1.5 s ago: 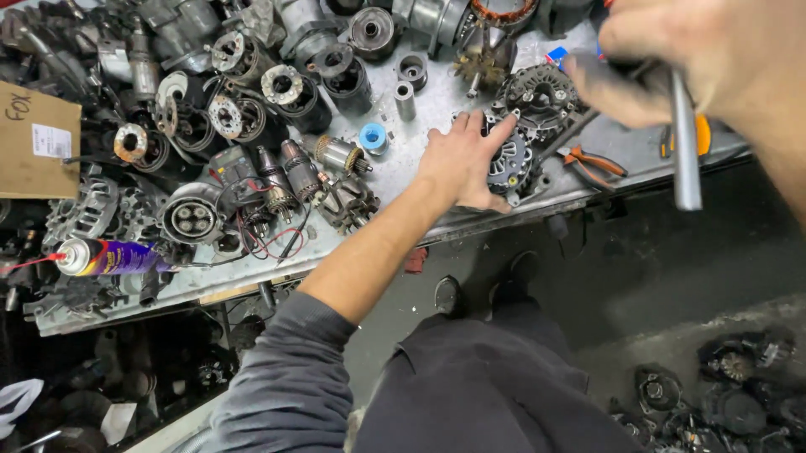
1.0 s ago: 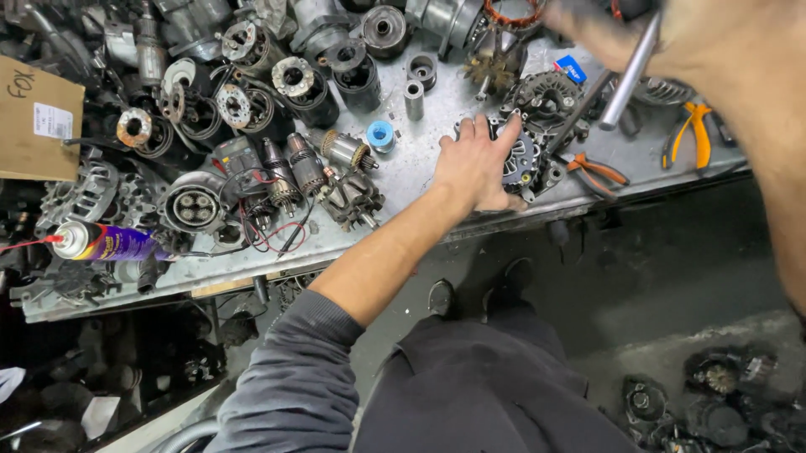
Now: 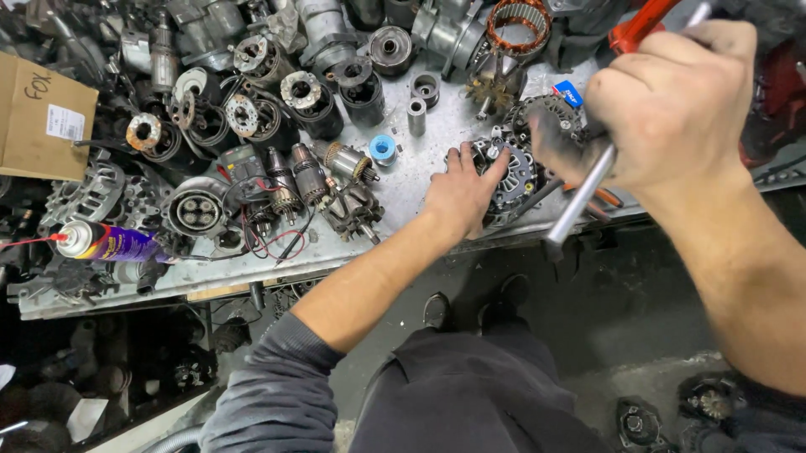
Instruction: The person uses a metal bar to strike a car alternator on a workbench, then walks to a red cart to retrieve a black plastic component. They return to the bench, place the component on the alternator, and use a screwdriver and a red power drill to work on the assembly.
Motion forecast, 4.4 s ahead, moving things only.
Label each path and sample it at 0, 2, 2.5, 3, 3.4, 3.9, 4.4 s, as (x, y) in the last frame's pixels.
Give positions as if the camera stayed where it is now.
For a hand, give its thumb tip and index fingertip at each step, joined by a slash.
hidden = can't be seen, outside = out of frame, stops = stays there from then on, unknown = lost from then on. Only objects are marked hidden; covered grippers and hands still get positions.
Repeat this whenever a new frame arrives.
metal T-handle socket wrench: (586, 170) hidden hidden (623, 132) (597, 152) (609, 136) (589, 136)
left hand: (468, 222)/(505, 144) (500, 236)/(478, 137) (511, 223)/(464, 134) (469, 232)/(464, 134) (479, 233)/(471, 145) (482, 232)/(511, 138) (483, 235)/(510, 141)

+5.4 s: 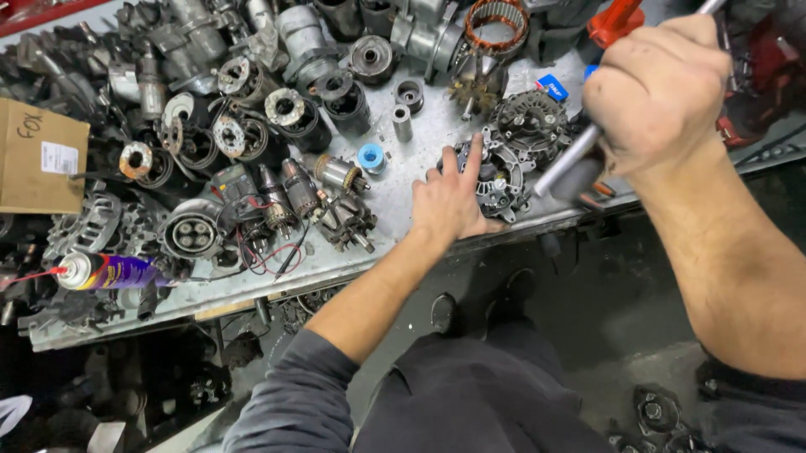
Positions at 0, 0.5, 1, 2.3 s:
metal T-handle socket wrench: (569, 159) (570, 149) hidden (624, 113)
left hand: (502, 232)/(474, 127) (499, 234)/(480, 125) (439, 227)/(449, 149) (442, 281)/(396, 229)
right hand: (579, 95)/(616, 92) (539, 99)/(635, 70) unknown

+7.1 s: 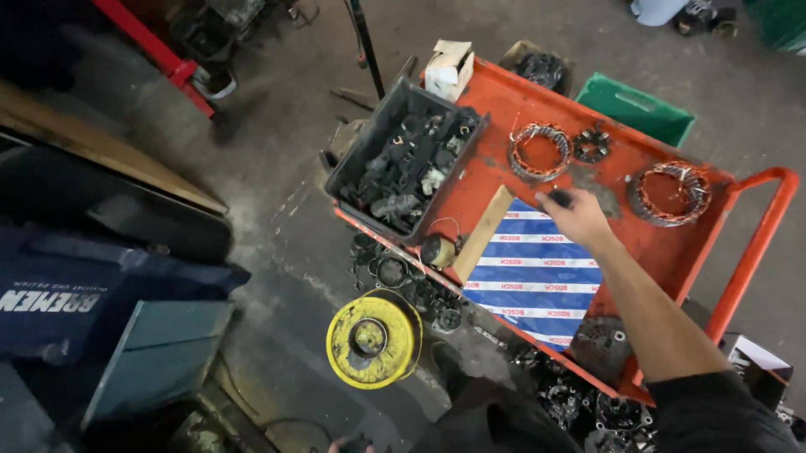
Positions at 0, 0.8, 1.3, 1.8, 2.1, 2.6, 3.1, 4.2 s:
blue and white striped Bosch box: (531, 274) (497, 260) (502, 257) (505, 255) (494, 264) (466, 263) stops
black plastic voltage regulator: hidden hidden hidden hidden hidden (501, 273) (501, 273) (497, 241)
left hand: (368, 431)/(343, 426) (384, 425)/(371, 408) (476, 294)/(447, 270) (473, 292)/(462, 248) (462, 253)/(453, 193) (434, 297)/(422, 275) (372, 410)/(370, 404) (433, 339)/(430, 296)
right hand: (536, 200)/(544, 206) (460, 216)/(470, 181) (466, 197)/(482, 175) (559, 195)/(545, 162) (596, 265)/(618, 252) (518, 228)/(517, 214) (494, 242)/(495, 226) (533, 273)/(537, 249)

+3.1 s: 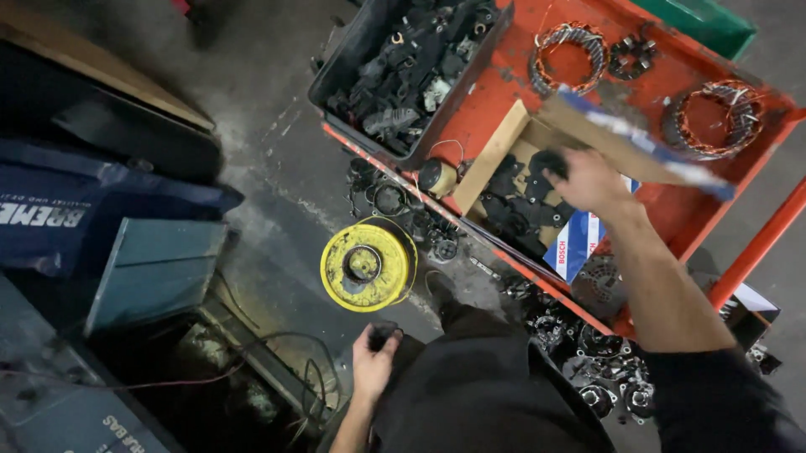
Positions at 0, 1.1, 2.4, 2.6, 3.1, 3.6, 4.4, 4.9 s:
black plastic voltage regulator: (554, 208) (568, 165) (587, 145) (583, 164) (456, 382) (395, 452) outside outside
left hand: (397, 334)/(395, 329) (472, 270)/(475, 225) (441, 299)/(428, 269) (454, 333)/(442, 311) (484, 415)/(397, 335) (447, 432)/(390, 388) outside outside
right hand: (547, 174)/(550, 156) (592, 210)/(601, 183) (616, 152)/(620, 122) (626, 153)/(636, 130) (529, 323)/(517, 287) (462, 335)/(455, 320) outside outside

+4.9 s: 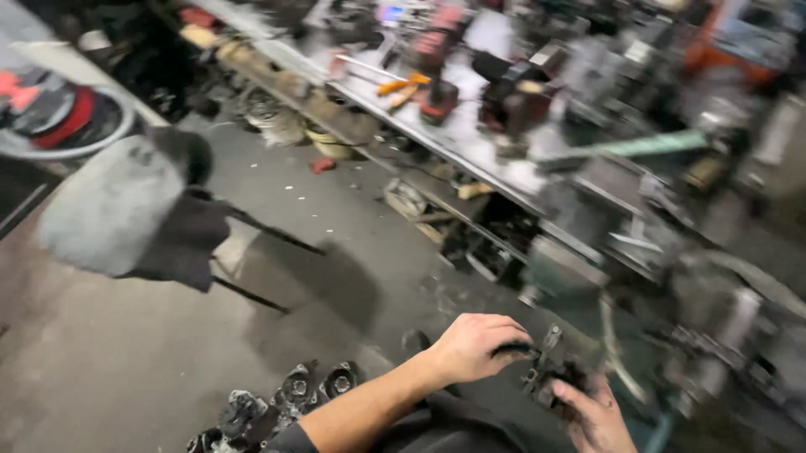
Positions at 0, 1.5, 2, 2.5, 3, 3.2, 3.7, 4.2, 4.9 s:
black plastic voltage regulator: (549, 367) outside outside outside outside stops
left hand: (518, 363)/(523, 345) (232, 11)/(241, 2) outside outside outside outside outside outside outside
right hand: (556, 381)/(557, 360) (282, 2)/(290, 4) outside outside outside outside outside outside outside

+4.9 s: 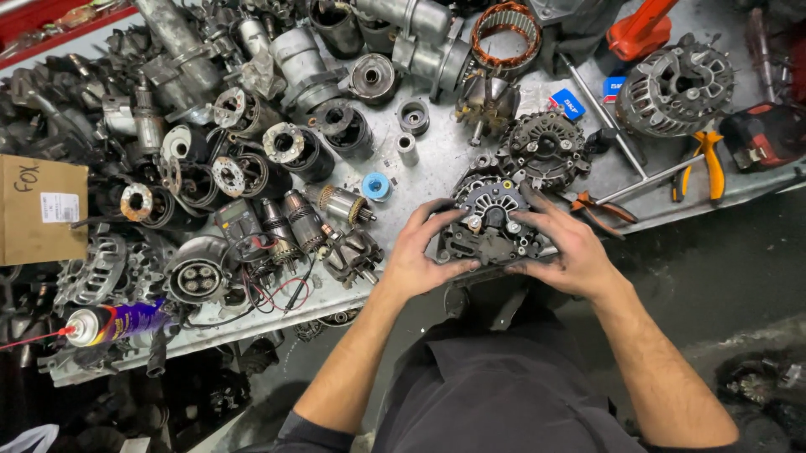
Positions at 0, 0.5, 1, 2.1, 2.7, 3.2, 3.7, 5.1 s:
pliers with orange and black handles: (597, 209) (597, 209) (597, 209) (597, 209) (586, 205) (585, 209) (636, 260) (598, 271)
left hand: (477, 267)/(464, 212) (489, 266)/(495, 216) (497, 279)/(489, 204) (478, 268)/(481, 212) (488, 265)/(488, 202) (499, 264)/(495, 203) (496, 264)/(497, 203) (494, 250)/(462, 211)
right hand: (515, 271)/(516, 214) (520, 262)/(515, 215) (513, 266)/(523, 168) (505, 270)/(521, 175) (581, 230)/(587, 192) (583, 226)/(587, 195) (637, 273)/(633, 238) (637, 293)/(626, 271)

